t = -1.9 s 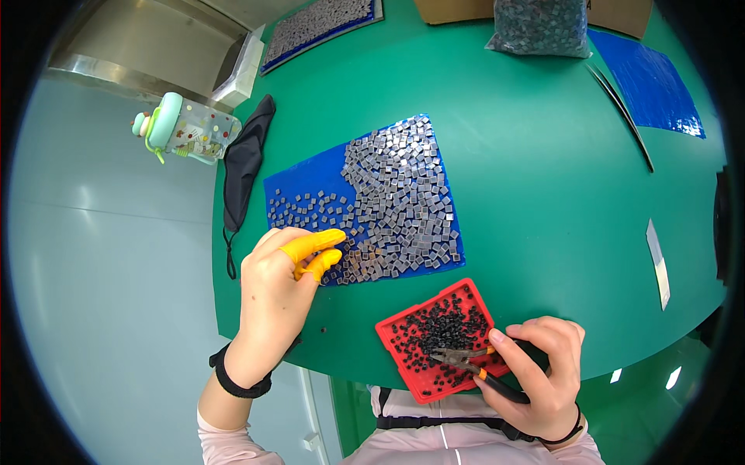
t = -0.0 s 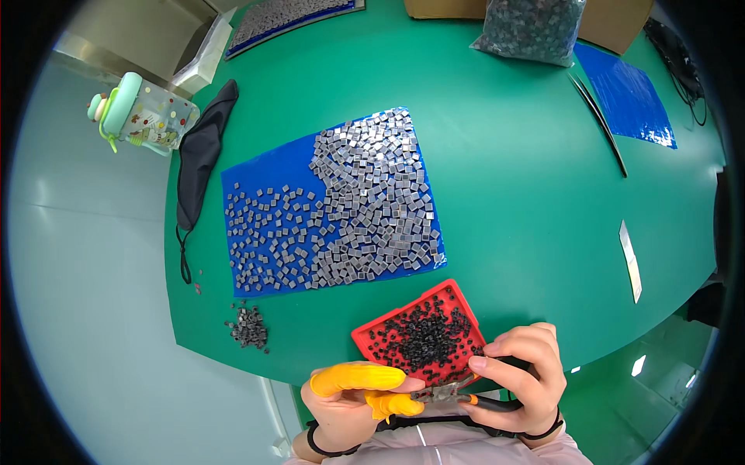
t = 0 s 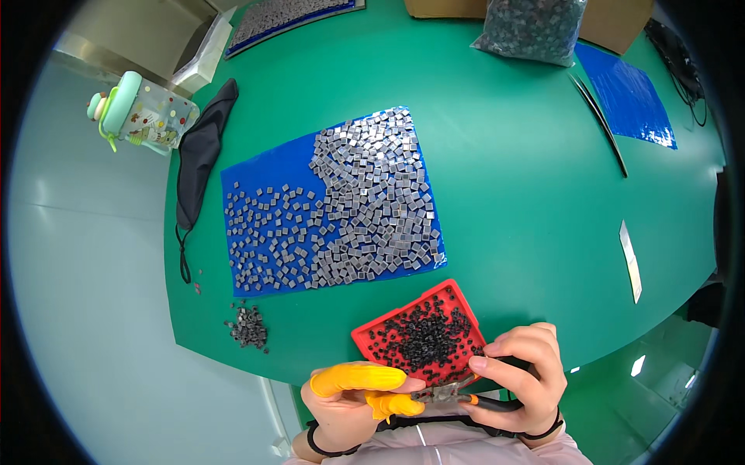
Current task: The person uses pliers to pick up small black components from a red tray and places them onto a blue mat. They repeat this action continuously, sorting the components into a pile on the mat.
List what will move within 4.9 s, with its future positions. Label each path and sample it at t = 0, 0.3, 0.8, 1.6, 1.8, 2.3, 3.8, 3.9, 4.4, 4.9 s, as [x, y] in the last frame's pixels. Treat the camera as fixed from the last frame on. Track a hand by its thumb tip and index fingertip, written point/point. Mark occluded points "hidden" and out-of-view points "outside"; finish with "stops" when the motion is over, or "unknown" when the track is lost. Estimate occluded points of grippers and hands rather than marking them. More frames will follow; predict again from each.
pliers with black and orange handles: [459, 394] [462, 396] [465, 398] [462, 402] [464, 403] [466, 405] [479, 405] stops
small dark square component: [416, 396] [419, 399] [422, 400] [420, 408] [422, 410] [423, 413] [443, 419] [443, 419] [441, 411] [437, 409]
left hand: [412, 397]/[394, 372] [406, 395]/[396, 380] [418, 398]/[411, 380] [411, 412]/[421, 411] [420, 416]/[422, 408] [418, 418]/[415, 400] [429, 419]/[432, 402] [432, 420]/[431, 405] [434, 416]/[434, 387] [431, 407]/[429, 393]
right hand: [460, 401]/[473, 366] [462, 402]/[475, 368] [464, 405]/[478, 373] [460, 411]/[474, 379] [460, 413]/[476, 380] [461, 416]/[474, 385] [468, 414]/[493, 380] stops

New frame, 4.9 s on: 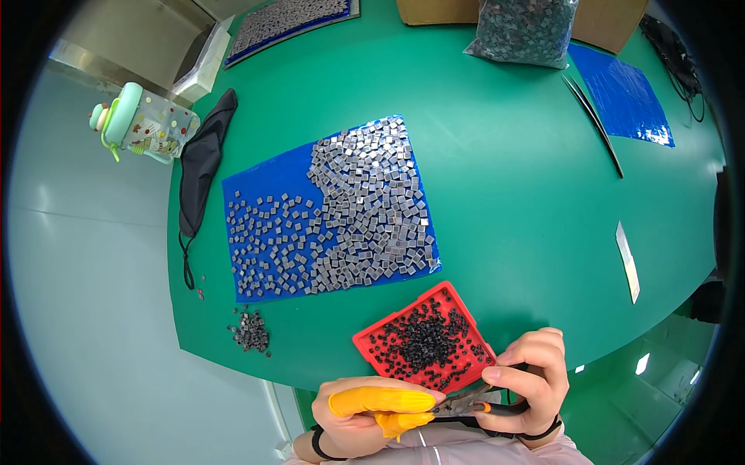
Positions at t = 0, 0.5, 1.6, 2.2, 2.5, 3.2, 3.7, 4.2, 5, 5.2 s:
pliers with black and orange handles: [473, 402] [468, 364] [453, 367] stops
small dark square component: [433, 410] [376, 395] hidden hidden hidden hidden hidden hidden hidden hidden
left hand: [427, 408]/[425, 395] [363, 388]/[367, 376] [291, 272]/[292, 222] [314, 252]/[320, 199] [310, 254]/[321, 200] [304, 263]/[323, 214] [304, 262]/[321, 215] [304, 255]/[314, 210] [299, 253]/[305, 205] [295, 253]/[301, 205]
right hand: [463, 411]/[486, 377] [478, 380]/[493, 344] [471, 380]/[480, 344] stops

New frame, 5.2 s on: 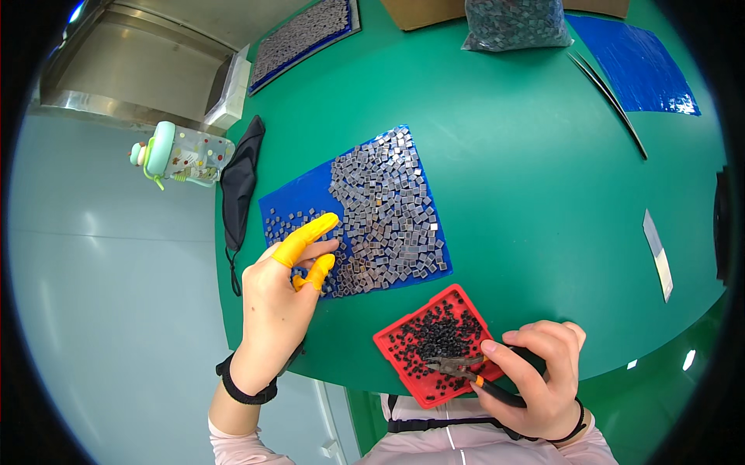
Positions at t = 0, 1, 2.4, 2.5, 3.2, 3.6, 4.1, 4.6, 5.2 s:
left hand: [323, 261]/[324, 218] [329, 265]/[333, 224] [324, 273]/[336, 241] [324, 273]/[335, 241] [321, 281]/[328, 244] [326, 274]/[329, 237] [330, 276]/[332, 235] [330, 277]/[334, 238] [297, 339]/[287, 313]

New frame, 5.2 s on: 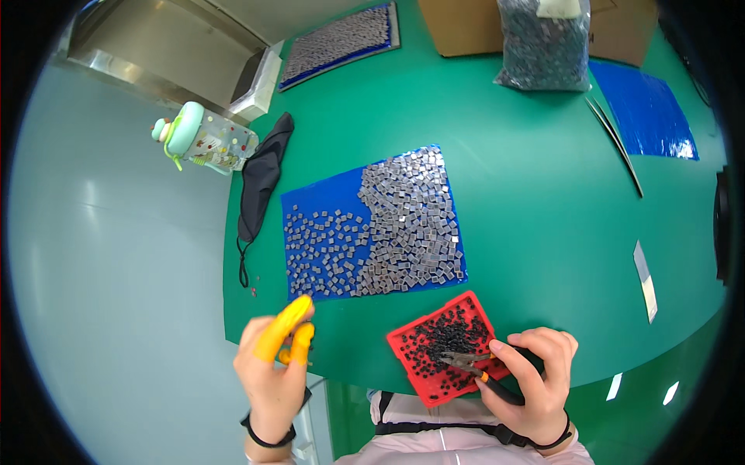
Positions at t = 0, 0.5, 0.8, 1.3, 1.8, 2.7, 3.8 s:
pliers with black and orange handles: [474, 364] [468, 346] [468, 316] [478, 295] [500, 325] [451, 387] [449, 401]
small dark square component: hidden hidden hidden hidden hidden [414, 378] [418, 398]
left hand: [307, 330]/[302, 304] [302, 341]/[294, 326] [303, 341]/[293, 328] [304, 334]/[301, 319] [323, 341]/[306, 316] [354, 363]/[387, 353] [421, 398]/[424, 388]
right hand: [488, 382]/[496, 347] [477, 359]/[493, 328] [460, 334]/[482, 302] [470, 319]/[493, 285] [493, 343]/[513, 312] [458, 399]/[467, 364] [448, 412]/[459, 382]

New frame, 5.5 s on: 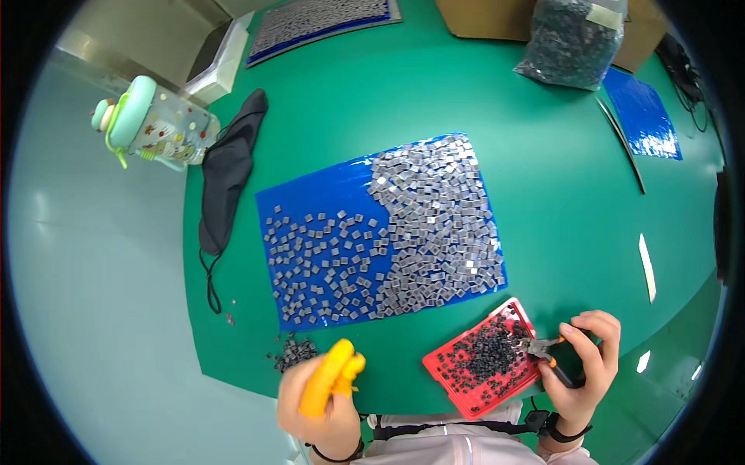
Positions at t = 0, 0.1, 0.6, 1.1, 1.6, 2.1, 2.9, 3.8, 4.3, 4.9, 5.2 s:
pliers with black and orange handles: [546, 351] [545, 349] [545, 353] [542, 355] [543, 353] [543, 348] [543, 343] [501, 397] [505, 397] [499, 405] [495, 408]
left hand: [343, 369]/[339, 355] [320, 356]/[310, 338] [342, 345]/[334, 327] [337, 351]/[334, 330] [353, 349]/[343, 331] [338, 357]/[324, 335] [289, 370]/[274, 360] [453, 399]/[450, 373] [456, 403]/[457, 377] [464, 405]/[462, 395] [460, 406]/[458, 396]
right hand: [541, 369]/[563, 332] [540, 367]/[563, 328] [541, 368]/[564, 329] [540, 368]/[561, 329] [540, 366]/[562, 328] [537, 365]/[562, 324] [544, 361]/[562, 324] [502, 406]/[521, 373] [508, 405]/[526, 374] [499, 412]/[516, 386] [494, 416]/[510, 389]

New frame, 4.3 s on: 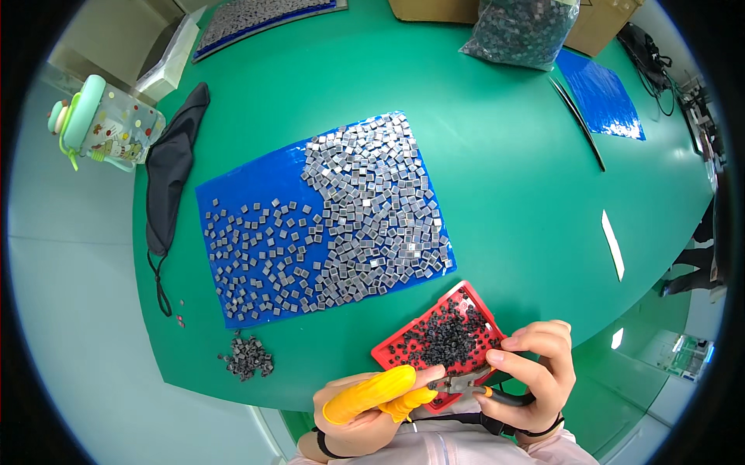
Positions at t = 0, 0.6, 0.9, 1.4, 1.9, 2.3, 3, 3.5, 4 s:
pliers with black and orange handles: [471, 385] [466, 393] [462, 396] [457, 402] [460, 407] [461, 408] [467, 396] [466, 403] [490, 356]
small dark square component: [432, 386] [426, 396] [423, 401] [415, 406] [412, 414] [418, 416] [422, 402] [423, 410] [405, 408]
left hand: [419, 393]/[416, 365] [428, 395]/[423, 384] [425, 396]/[419, 386] [412, 403]/[418, 391] [400, 406]/[412, 388] [421, 411]/[421, 398] [396, 398]/[401, 367] [420, 405]/[417, 387] [400, 398]/[405, 383]
right hand: [476, 393]/[491, 360] [467, 401]/[481, 373] [463, 405]/[475, 376] [456, 410]/[469, 382] [455, 414]/[472, 386] [455, 418]/[477, 386] [466, 404]/[484, 378] [461, 408]/[483, 378] [492, 370]/[510, 335]

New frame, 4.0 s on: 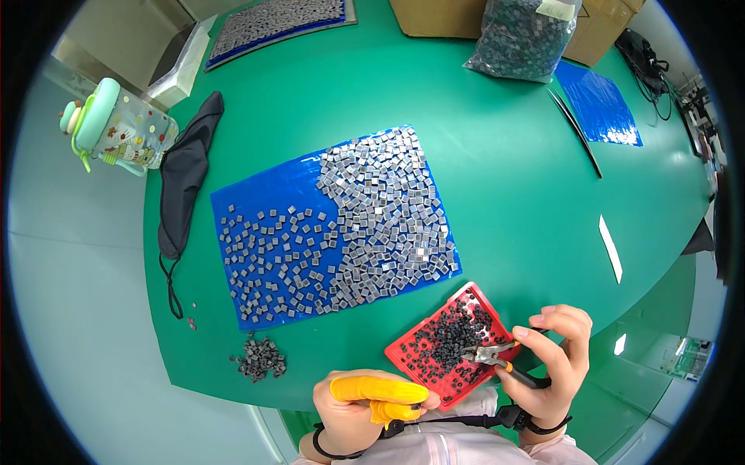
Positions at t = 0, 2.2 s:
pliers with black and orange handles: [496, 356] [476, 392]
right hand: [498, 370]/[515, 334] [476, 394]/[493, 367]

